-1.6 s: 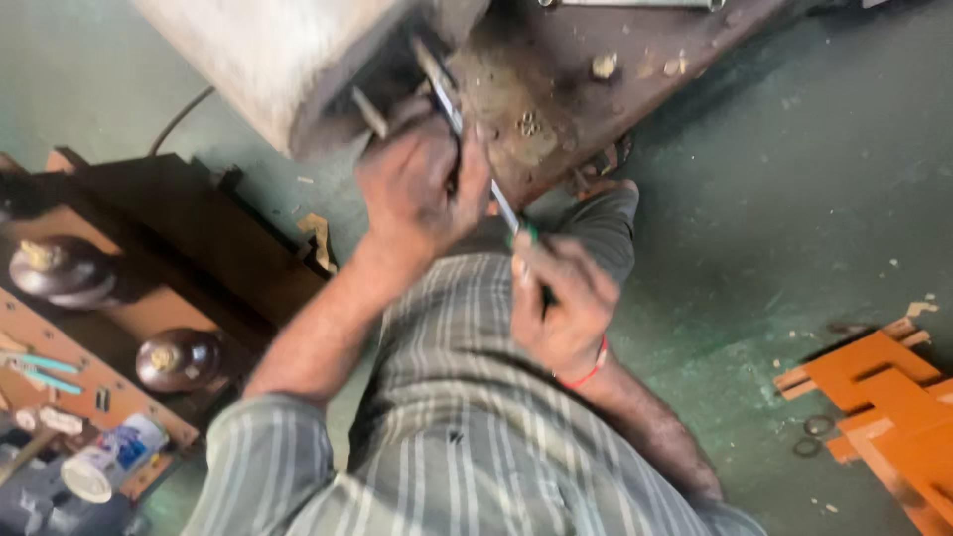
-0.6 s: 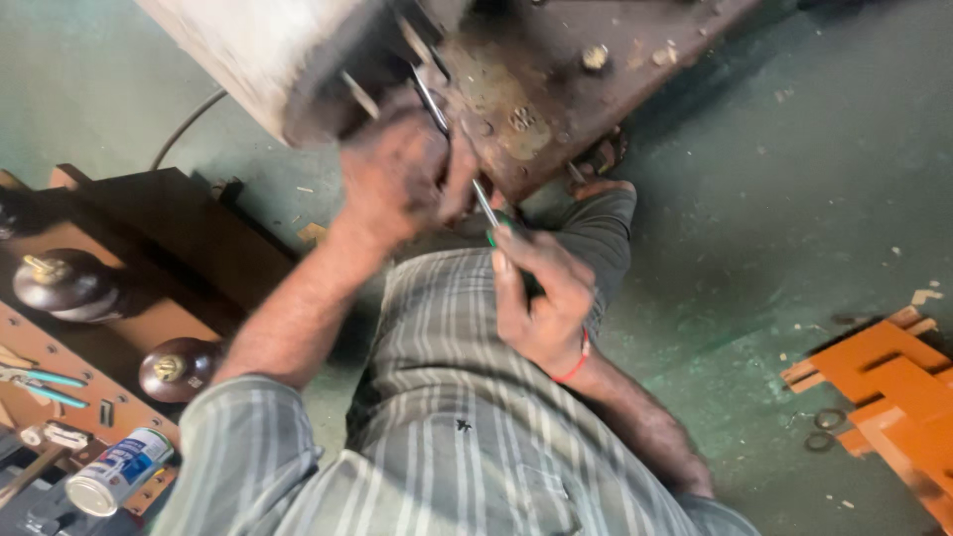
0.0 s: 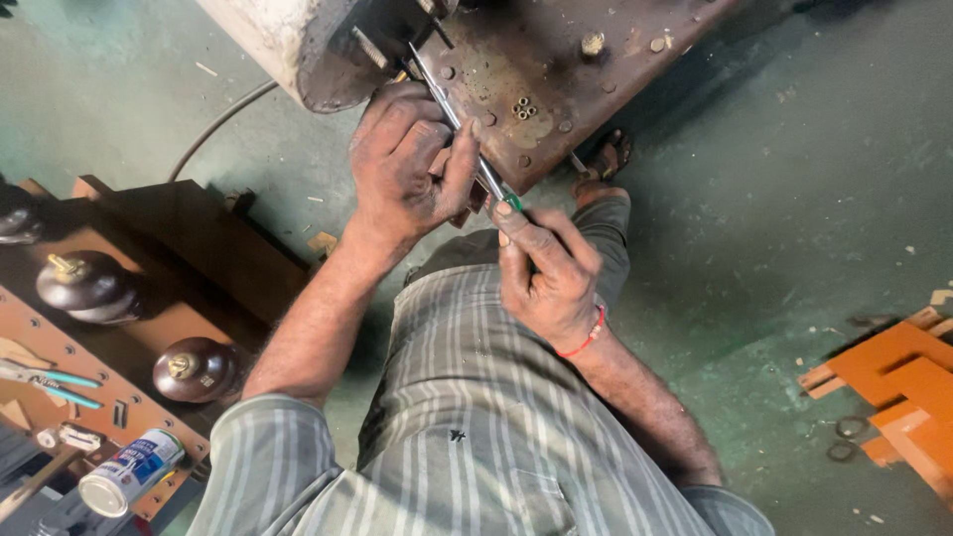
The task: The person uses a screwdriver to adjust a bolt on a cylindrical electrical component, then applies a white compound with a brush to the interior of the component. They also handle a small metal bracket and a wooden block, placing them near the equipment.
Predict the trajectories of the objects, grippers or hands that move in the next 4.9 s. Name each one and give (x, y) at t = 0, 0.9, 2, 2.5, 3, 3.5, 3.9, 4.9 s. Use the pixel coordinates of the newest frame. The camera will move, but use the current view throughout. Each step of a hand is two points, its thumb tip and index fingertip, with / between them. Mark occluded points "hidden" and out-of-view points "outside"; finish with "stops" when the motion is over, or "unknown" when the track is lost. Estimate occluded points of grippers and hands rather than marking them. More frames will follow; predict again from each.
green-handled screwdriver: (488, 176) (483, 190) (486, 211) (488, 193) (491, 185) (621, 106) (553, 8) outside
left hand: (471, 125)/(446, 142) (458, 125)/(441, 131) (462, 126)/(454, 130) (463, 106)/(462, 79) (460, 102)/(463, 82) (528, 247)/(517, 204) (493, 251)/(470, 222) (454, 326)/(450, 336)
right hand: (514, 229)/(501, 205) (511, 250)/(492, 228) (517, 277)/(498, 248) (523, 256)/(503, 234) (537, 259)/(514, 232) (615, 143)/(640, 106) (525, 2)/outside (529, 166)/(515, 138)

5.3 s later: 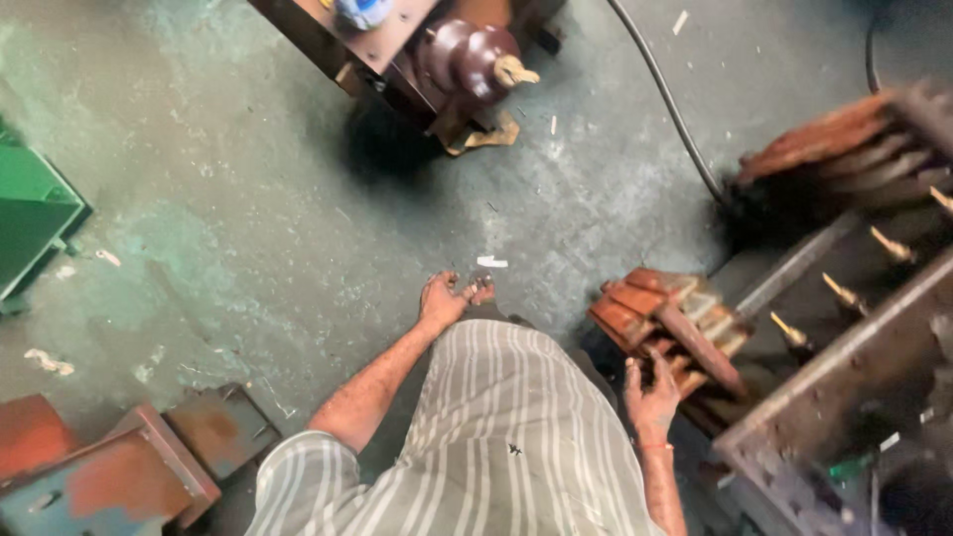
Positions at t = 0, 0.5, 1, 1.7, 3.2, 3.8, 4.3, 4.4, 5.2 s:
thin yellow paintbrush: hidden outside outside (353, 10) (419, 27) (405, 17) (409, 21) (407, 13) outside
round paint can lid: hidden outside outside outside (366, 20) (367, 89) (377, 89) (369, 79) (369, 35)
left hand: (484, 280)/(463, 264) (336, 44)/(328, 49) outside (339, 35)/(332, 20) (362, 62)/outside (388, 67)/(407, 55) (393, 77)/(425, 44) (376, 73)/(411, 33) (320, 28)/(386, 39)
right hand: (629, 350)/(650, 335) (548, 247)/(557, 229) (504, 84)/(510, 54) (357, 58)/(365, 13) (407, 35)/(417, 17) outside outside outside outside

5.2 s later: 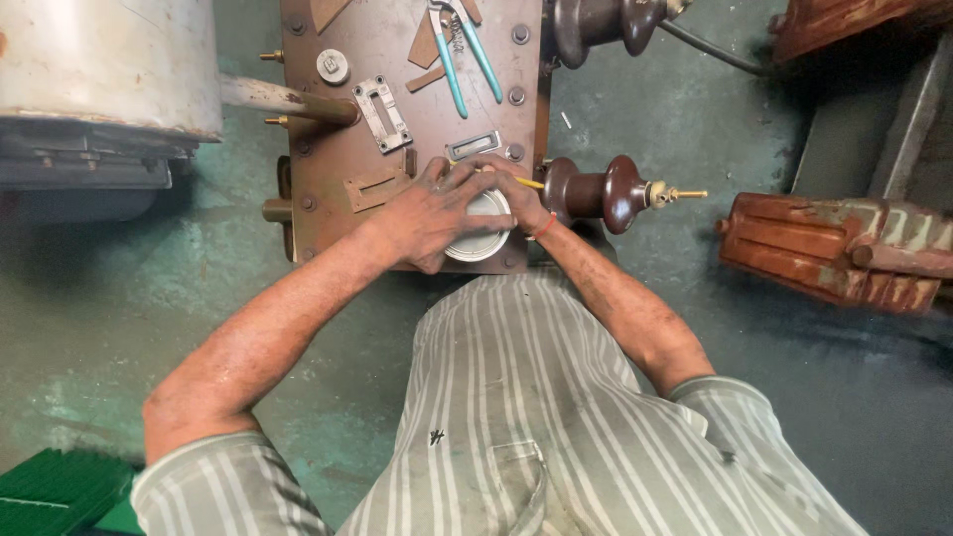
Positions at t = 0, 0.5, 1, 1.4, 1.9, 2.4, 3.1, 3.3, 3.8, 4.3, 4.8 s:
thin yellow paintbrush: (521, 180) (514, 183) (506, 186) (504, 180) (562, 179) (509, 224) (541, 208) (544, 223) (536, 227) (950, 381) outside
round paint can lid: (476, 226) (478, 232) (467, 247) (454, 239) (434, 226) (420, 221) (427, 212) (435, 213) (451, 222) (523, 227) hidden
left hand: (433, 255)/(508, 225) (451, 242)/(509, 231) (444, 250)/(509, 233) (466, 245)/(504, 233) (434, 230)/(441, 240) (463, 250)/(416, 226) (441, 227)/(427, 213) (444, 237)/(441, 213) (437, 257)/(466, 212) (559, 224)/(583, 162) (794, 262)/(858, 192)
right hand: (481, 156)/(452, 153) (475, 191)/(458, 158) (462, 199)/(453, 175) (463, 201)/(456, 179) (557, 166)/(553, 162) (498, 227)/(497, 217) (541, 208)/(543, 206) (537, 226)/(540, 219) (517, 225)/(528, 221) outside outside

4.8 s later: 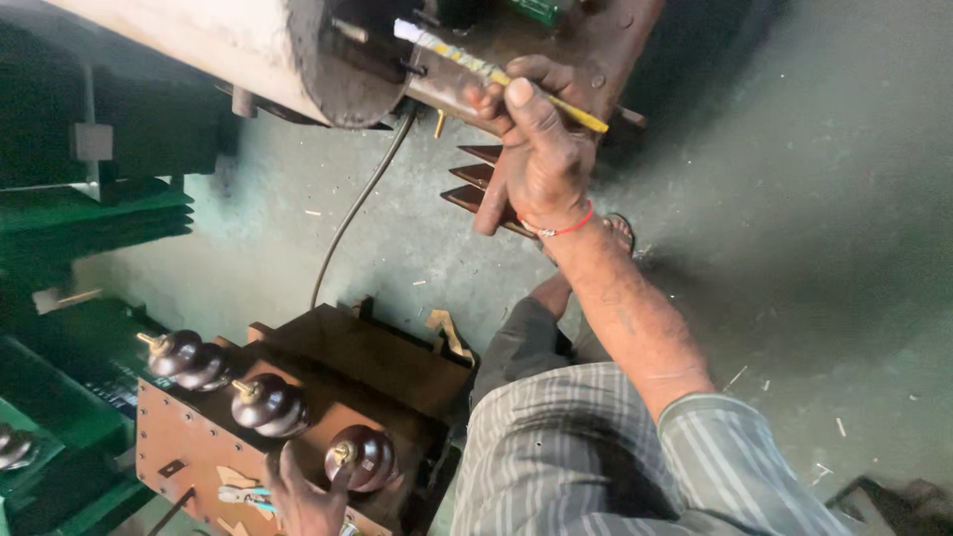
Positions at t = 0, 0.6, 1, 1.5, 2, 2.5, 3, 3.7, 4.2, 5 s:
thin yellow paintbrush: (500, 77) (457, 88) (482, 102) (459, 37) (474, 104) (445, 104) (421, 92) (428, 89) (444, 91) (432, 95)
left hand: (353, 452)/(298, 426) (327, 293)/(271, 238) (298, 155)/(199, 71) (307, 133)/(206, 65) (292, 129)/(201, 69) (282, 126)/(197, 67) (281, 117)/(196, 65) (272, 125)/(185, 77) (264, 123)/(190, 76) (271, 127)/(186, 76)
right hand: (524, 91)/(521, 73) (480, 103)/(472, 87) (491, 103)/(494, 87) (431, 36)/(429, 7) (482, 127)/(486, 109) (465, 127)/(470, 109) (450, 103)/(445, 95) (456, 95)/(446, 92) (460, 112)/(465, 93) (449, 118)/(452, 102)

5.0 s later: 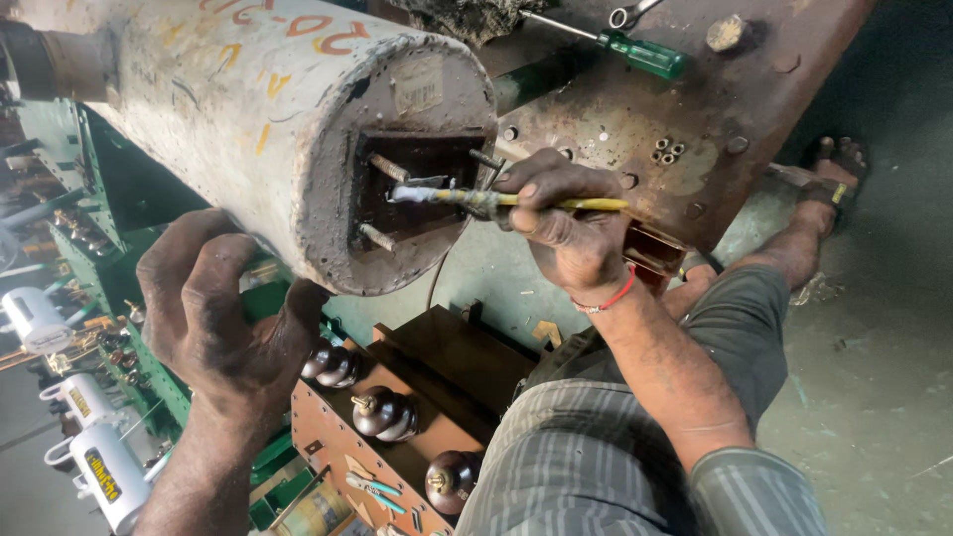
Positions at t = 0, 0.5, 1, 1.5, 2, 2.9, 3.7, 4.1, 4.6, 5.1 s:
thin yellow paintbrush: (509, 199) (498, 208) (514, 212) (528, 234) (484, 285) (540, 274) (519, 204) (478, 188) (489, 202) (554, 160)
left hand: (333, 272)/(246, 248) (326, 272)/(243, 248) (321, 272)/(242, 247) (322, 267)/(244, 245) (327, 269)/(242, 243) (343, 259)/(249, 238) (351, 264)/(259, 236) (353, 264)/(262, 233) (349, 271)/(257, 239) (348, 267)/(261, 242)
right hand: (529, 224)/(532, 207) (518, 230)/(517, 203) (533, 221)/(529, 214) (530, 251)/(536, 224) (461, 295)/(483, 289) (511, 253)/(520, 236) (471, 226)/(474, 186) (445, 213)/(450, 190) (447, 229)/(450, 198) (486, 185)/(495, 158)

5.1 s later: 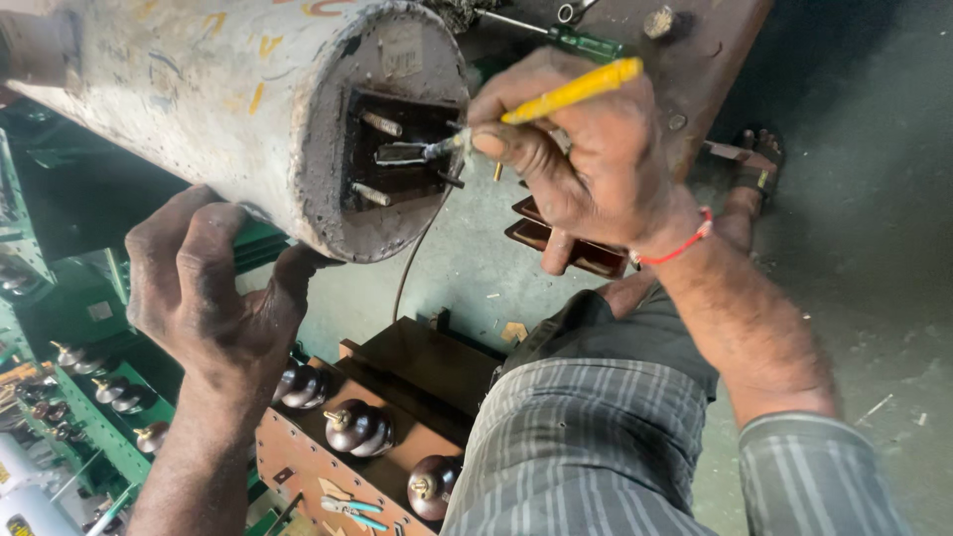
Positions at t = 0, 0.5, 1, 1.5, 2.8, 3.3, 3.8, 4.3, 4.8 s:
thin yellow paintbrush: (521, 115) (518, 203) (520, 206) (673, 232) (414, 378) (371, 314) (357, 323) (375, 303) (376, 327)
grey speckled rag: (459, 12) (459, 12) (459, 12) (459, 12) hidden (477, 110) (442, 93) (485, 69) (452, 63)
left hand: (328, 243)/(243, 215) (321, 248)/(236, 222) (323, 249)/(235, 220) (453, 294)/(374, 274) (351, 399)/(368, 384) (285, 308)/(317, 308) (282, 304)/(303, 301) (310, 286)/(324, 281) (316, 314)/(328, 312)
right hand: (462, 142)/(468, 117) (505, 207)/(504, 187) (505, 201)/(504, 185) (659, 229)/(658, 211) (508, 10)/outside (552, 186)/(558, 150) (445, 169)/(448, 146) (500, 132)/(474, 112) (417, 162)/(412, 148)

